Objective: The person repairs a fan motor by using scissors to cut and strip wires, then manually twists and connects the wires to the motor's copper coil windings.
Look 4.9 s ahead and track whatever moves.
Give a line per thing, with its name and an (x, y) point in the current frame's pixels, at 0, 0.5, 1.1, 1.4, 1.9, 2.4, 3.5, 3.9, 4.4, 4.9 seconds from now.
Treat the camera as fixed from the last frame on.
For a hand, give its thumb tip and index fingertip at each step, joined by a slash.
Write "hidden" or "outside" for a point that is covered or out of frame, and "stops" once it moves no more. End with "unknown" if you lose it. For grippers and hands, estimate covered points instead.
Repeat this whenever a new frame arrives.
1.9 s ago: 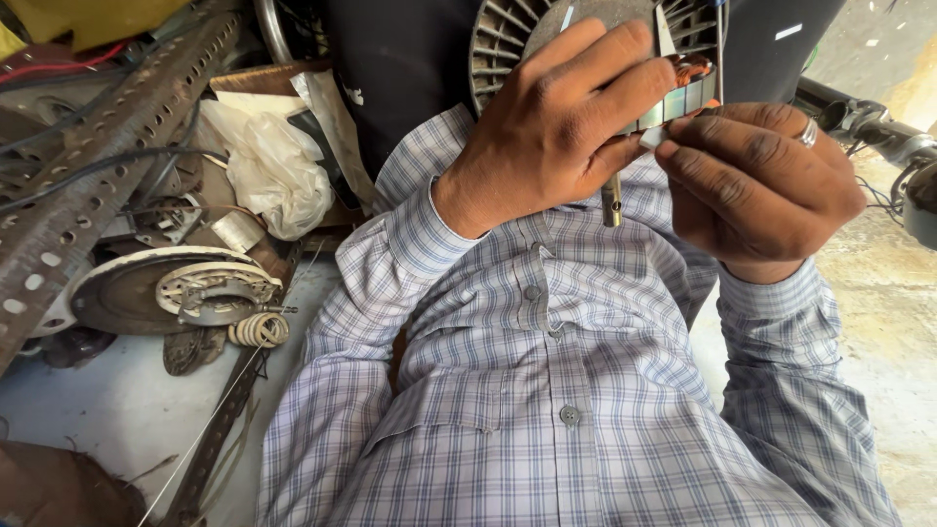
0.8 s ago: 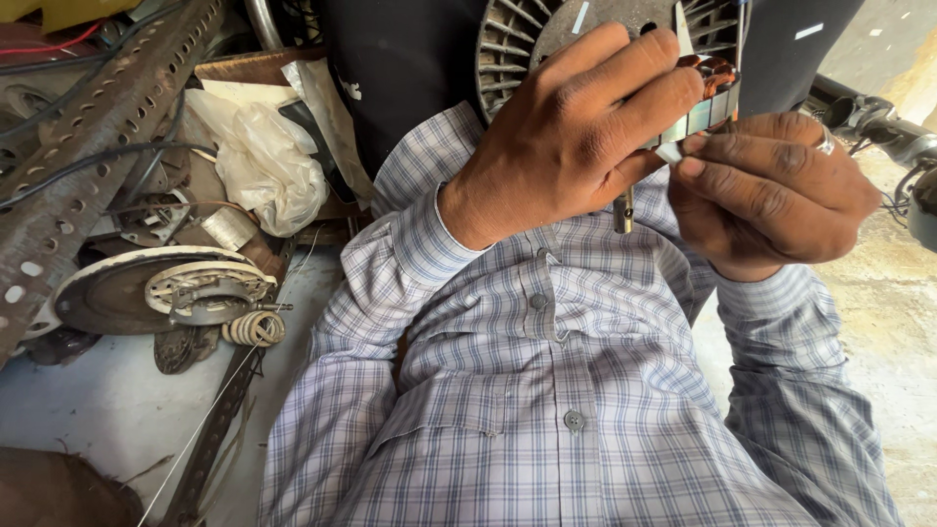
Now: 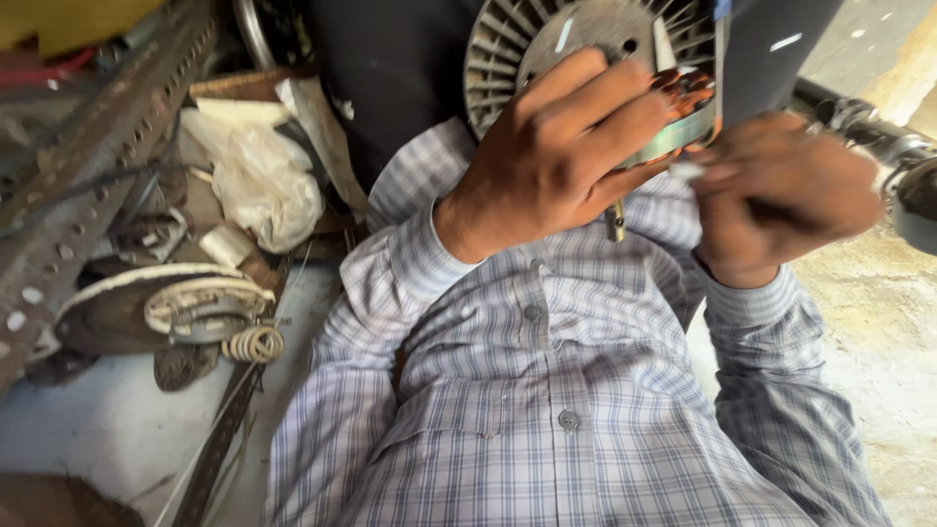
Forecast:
fan motor stator with copper coils: (656, 120) (646, 130) (652, 125) (652, 124) (657, 119) (654, 118) (653, 120) (653, 128) (656, 143) (637, 136)
blue-handled screwdriver: (722, 23) (722, 8) (867, 234) (847, 207) (788, 279) (818, 253) (760, 306) (703, 330) (724, 1) (653, 9)
small white insulation paper piece: (684, 171) hidden hidden hidden hidden hidden hidden hidden hidden (722, 40)
left hand: (661, 163)/(661, 112) (664, 177)/(642, 120) (669, 173)/(645, 118) (672, 170)/(647, 117) (667, 167)/(647, 117) (663, 163)/(646, 112) (665, 160)/(645, 110) (671, 169)/(646, 117) (667, 175)/(646, 132) (637, 195)/(617, 138)
right hand: (722, 143)/(725, 160) (726, 49)/outside (822, 211)/(830, 201) (814, 179)/(828, 177) (680, 193)/(705, 188) (703, 198)/(731, 188) (654, 206)/(686, 199) (619, 212)/(657, 214) (728, 79)/(755, 66) (748, 61)/(758, 35)

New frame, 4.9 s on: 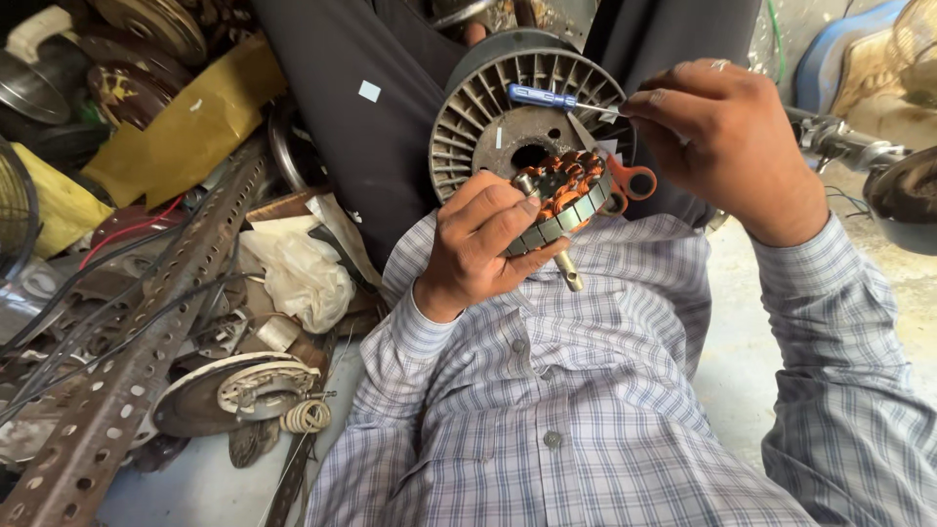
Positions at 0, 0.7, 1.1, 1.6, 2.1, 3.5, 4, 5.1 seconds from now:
fan motor stator with copper coils: (556, 199) (559, 192) (560, 188) (567, 188) (570, 188) (562, 187) (553, 193) (532, 187)
small white insulation paper piece: (609, 114) (617, 122) (640, 144) (574, 229) (558, 238) (545, 227) (547, 237) (526, 220)
left hand: (571, 245)/(539, 204) (581, 236)/(545, 192) (584, 224)/(549, 187) (589, 221)/(558, 185) (587, 229)/(560, 183) (576, 211)/(552, 170) (568, 231)/(540, 179) (558, 215)/(525, 156)
right hand: (637, 125)/(633, 106) (620, 115)/(628, 111) (646, 139)/(653, 136) (591, 227)/(599, 233) (566, 232)/(570, 235) (550, 228)/(543, 227) (549, 227)/(545, 228) (557, 226)/(522, 225)

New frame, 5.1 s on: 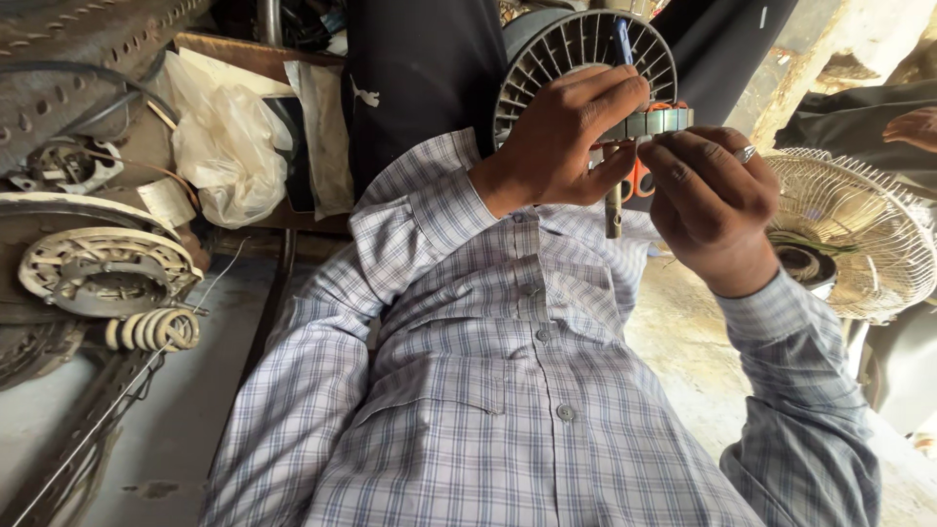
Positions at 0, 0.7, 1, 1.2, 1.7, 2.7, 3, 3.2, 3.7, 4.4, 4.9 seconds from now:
fan motor stator with copper coils: (637, 123) (635, 131) (635, 110) (627, 108) (618, 110) (618, 123) (617, 132) (618, 141) (612, 166) (634, 129) (656, 137)
left hand: (650, 157)/(646, 92) (630, 176)/(629, 122) (636, 163)/(627, 117) (635, 158)/(628, 128) (625, 156)/(619, 125) (630, 165)/(621, 142) (624, 170)/(622, 151) (623, 163)/(622, 160) (614, 170)/(623, 173) (633, 176)/(642, 160) (661, 193)/(658, 147)
right hand: (662, 160)/(648, 142) (643, 161)/(666, 141) (643, 153)/(662, 142) (636, 141)/(661, 141) (638, 155)/(672, 144) (645, 178)/(698, 163) (648, 191)/(702, 190) (654, 201)/(705, 214) (659, 233)/(695, 260) (664, 191)/(708, 181) (678, 167)/(716, 144)

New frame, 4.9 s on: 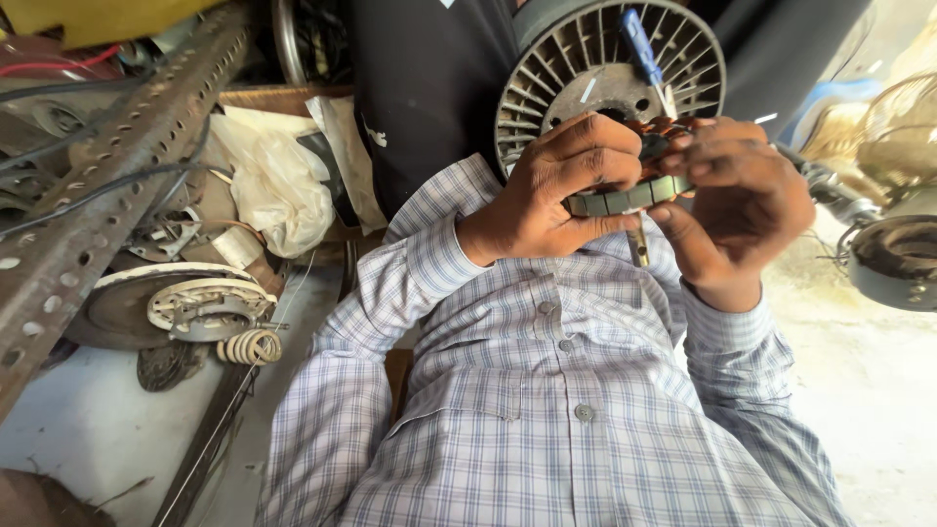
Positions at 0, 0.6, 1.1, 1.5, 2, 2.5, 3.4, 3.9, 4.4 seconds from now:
fan motor stator with copper coils: (632, 173) (622, 190) (639, 181) (641, 199) (631, 111) (650, 97) (634, 105) (632, 105) (618, 100)
blue-handled screwdriver: (650, 70) (650, 70) (650, 70) (650, 70) (650, 70) (650, 70) (831, 102) (805, 109) (778, 156)
left hand: (644, 227)/(633, 185) (628, 224)/(609, 190) (604, 232)/(602, 207) (651, 220)/(651, 142) (612, 127)/(615, 92) (646, 85)/(632, 87) (641, 142)/(618, 84) (642, 152)/(609, 103) (638, 138)/(605, 94)
right hand: (656, 203)/(697, 178) (639, 212)/(680, 177) (628, 227)/(676, 179) (679, 226)/(677, 168) (690, 127)/(697, 85) (712, 70)/(744, 39) (806, 100)/(812, 84) (759, 97)/(751, 116) (722, 124)/(731, 130)

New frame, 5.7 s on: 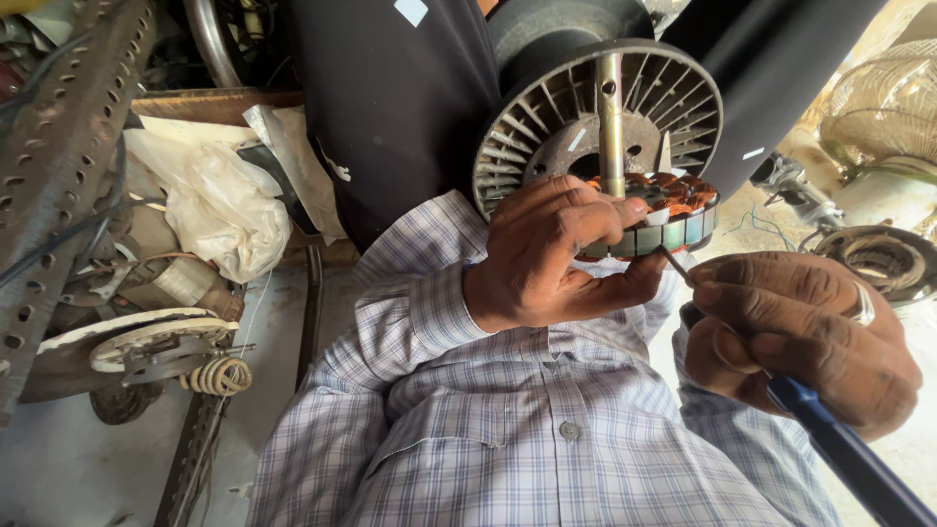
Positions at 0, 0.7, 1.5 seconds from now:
fan motor stator with copper coils: (644, 215) (667, 220) (672, 229)
blue-handled screwdriver: (798, 398) (712, 149) (712, 149)
left hand: (671, 269)/(634, 217) (669, 199)/(646, 193) (727, 233)/(709, 231)
right hand: (681, 309)/(710, 306) (725, 140)/(737, 143) (705, 251)/(724, 259)

